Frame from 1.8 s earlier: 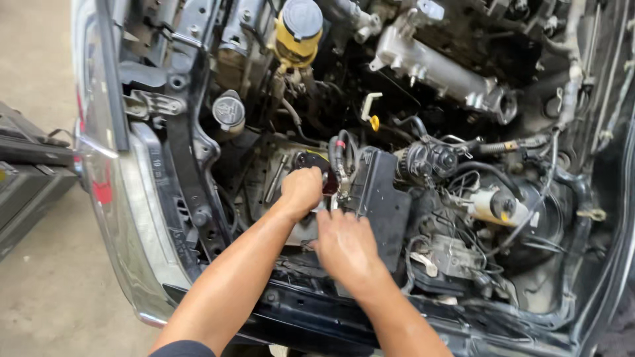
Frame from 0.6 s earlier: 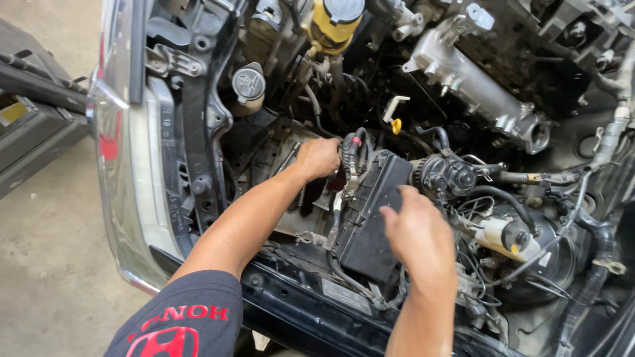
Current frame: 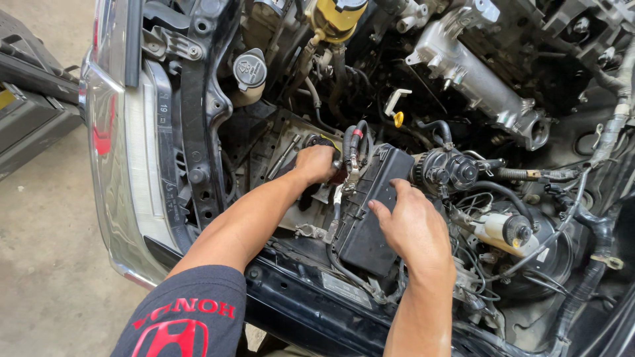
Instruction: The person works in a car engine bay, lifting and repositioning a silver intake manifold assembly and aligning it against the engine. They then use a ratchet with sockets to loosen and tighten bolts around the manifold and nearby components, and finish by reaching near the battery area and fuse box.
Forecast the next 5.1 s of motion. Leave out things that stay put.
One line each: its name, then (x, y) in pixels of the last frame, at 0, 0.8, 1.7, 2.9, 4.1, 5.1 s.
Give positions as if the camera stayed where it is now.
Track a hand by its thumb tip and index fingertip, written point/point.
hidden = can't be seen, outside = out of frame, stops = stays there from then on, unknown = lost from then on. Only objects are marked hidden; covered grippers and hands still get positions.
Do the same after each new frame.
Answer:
small clear plastic bag: hidden (371, 157) (361, 168) (376, 183) (361, 165) (362, 200)
left hand: (334, 169)/(332, 161) (371, 161)/(365, 165) (357, 170)/(356, 158) (373, 175)/(379, 167) (371, 147)/(366, 152) (371, 160)/(371, 157)
right hand: (372, 203)/(397, 182) (366, 181)/(378, 152) (364, 182)/(374, 168) (380, 183)/(373, 177) (366, 179)/(379, 166) (385, 176)/(359, 179)

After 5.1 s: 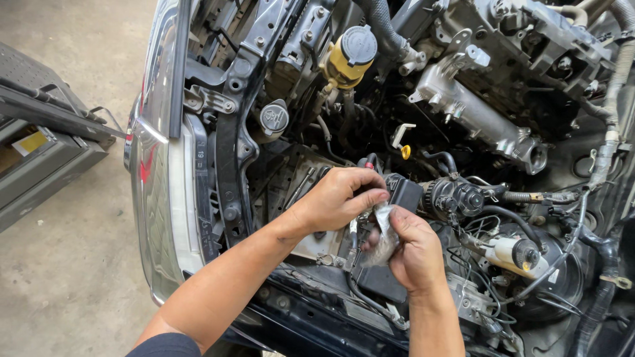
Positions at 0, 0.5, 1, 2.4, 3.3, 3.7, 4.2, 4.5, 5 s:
small clear plastic bag: (382, 234) (355, 213) (342, 219) hidden (337, 229) stops
left hand: (385, 194)/(384, 191) (357, 215)/(357, 206) (333, 233)/(330, 227) (322, 208)/(310, 176) (295, 207)/(297, 185) (307, 207)/(301, 181) (315, 215)/(305, 181) (312, 215)/(303, 182) (300, 208)/(300, 183)
right hand: (397, 207)/(373, 210) (377, 211)/(385, 198) (400, 208)/(420, 197) (477, 208)/(463, 206) (528, 177)/(516, 171) (519, 172)/(510, 167) (533, 178)/(533, 171) (534, 178)/(528, 174) (531, 174)/(523, 169)

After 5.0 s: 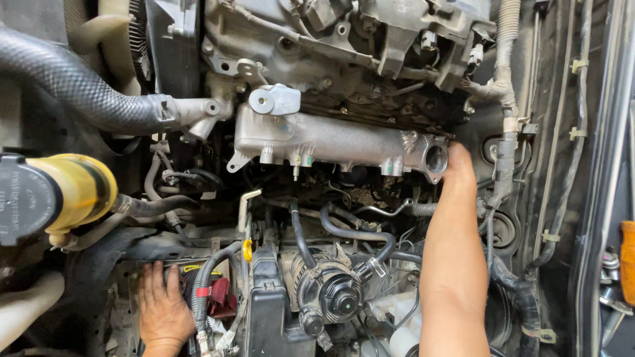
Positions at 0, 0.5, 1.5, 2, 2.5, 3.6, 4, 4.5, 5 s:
chrome deep socket: hidden hidden hidden hidden hidden (172, 271) (252, 351) (464, 160) hidden
left hand: (188, 291)/(173, 265) (191, 290)/(172, 265) (186, 290)/(172, 267) (197, 300)/(176, 263) (220, 276)/(191, 248) (172, 291)/(172, 295) outside/(233, 341) (209, 279)/(180, 256) (203, 285)/(175, 263)
right hand: (447, 135)/(438, 131) (450, 135)/(442, 131) (447, 138)/(443, 134) (448, 133)/(444, 130) (461, 134)/(462, 132) outside (268, 354)/(270, 329) (461, 174)/(446, 177) (439, 167)/(437, 158)

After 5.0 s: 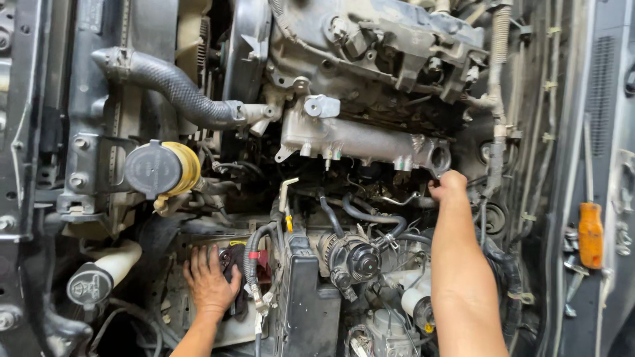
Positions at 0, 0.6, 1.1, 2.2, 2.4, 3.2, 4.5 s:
chrome ratchet wrench: hidden hidden hidden hidden (224, 255) (187, 334) outside
chrome deep socket: hidden hidden hidden (459, 153) (466, 151) (329, 221) (349, 246)
chrome socket extension bar: hidden hidden hidden hidden hidden (325, 263) (299, 315)
left hand: (235, 267)/(213, 245) (236, 268)/(214, 246) (237, 268)/(215, 247) (236, 258)/(218, 248) (232, 258)/(217, 258) (242, 341)/(222, 330) outside/(263, 347)
right hand: (443, 170)/(440, 162) (444, 172)/(440, 164) (447, 173)/(442, 162) (447, 182)/(458, 176) (465, 167)/(459, 168) (325, 270)/(320, 263) (323, 291)/(314, 284)

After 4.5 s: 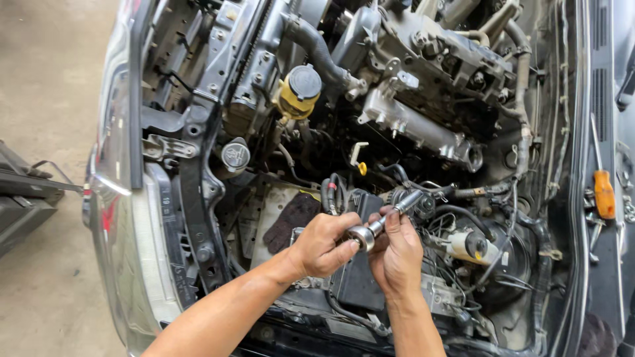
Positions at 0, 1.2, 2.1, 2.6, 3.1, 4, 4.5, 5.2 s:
chrome ratchet wrench: (342, 236) (347, 213) (332, 244) (311, 207) (304, 209) (356, 242) (465, 193) (465, 189)
chrome deep socket: (409, 201) hidden hidden (292, 245) stops
chrome socket extension bar: (383, 221) hidden (408, 244) hidden hidden (381, 185) (485, 176) (480, 186)
left hand: (358, 246)/(357, 235) (345, 209)/(340, 191) (328, 219)/(338, 235) (308, 220)/(300, 211) (304, 232)/(298, 219) (348, 211)/(337, 198) (312, 196)/(301, 194) (464, 177)/(462, 165)
right hand: (397, 215)/(386, 213) (361, 223)/(349, 207) (339, 252)/(339, 231) (331, 218)/(328, 214) (331, 229)/(325, 217) (408, 215)/(386, 214) (493, 192)/(485, 189) (477, 203)/(466, 197)

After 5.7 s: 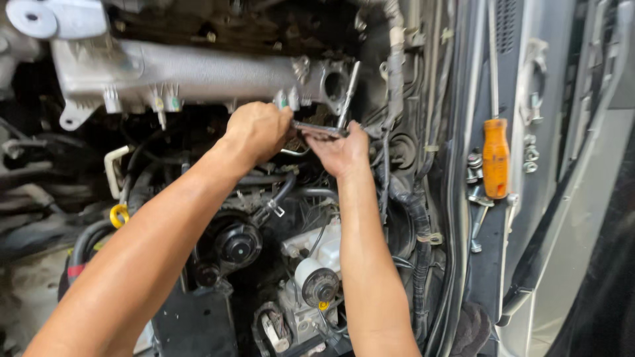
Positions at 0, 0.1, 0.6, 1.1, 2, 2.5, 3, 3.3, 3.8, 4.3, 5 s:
chrome ratchet wrench: (316, 129) (314, 130) (330, 127) (327, 128) (318, 125) (317, 125) (316, 124) (321, 125) (314, 125) (320, 125) (329, 127)
left hand: (287, 129)/(280, 125) (288, 129)/(285, 127) (317, 130)/(316, 133) (307, 137)/(308, 138) (296, 132)/(289, 127) (353, 117)/(336, 104) (289, 140)/(283, 126) (301, 128)/(293, 121) (298, 129)/(292, 130) (299, 136)/(296, 133) (302, 146)/(293, 133)
right hand: (354, 124)/(324, 121) (348, 118)/(326, 117) (365, 108)/(344, 96) (350, 113)/(341, 100) (357, 110)/(336, 107) (344, 99)/(328, 99) (354, 109)/(342, 102) (349, 110)/(346, 100) (352, 108)/(334, 112) (355, 107)/(337, 112) (354, 107)/(339, 103)

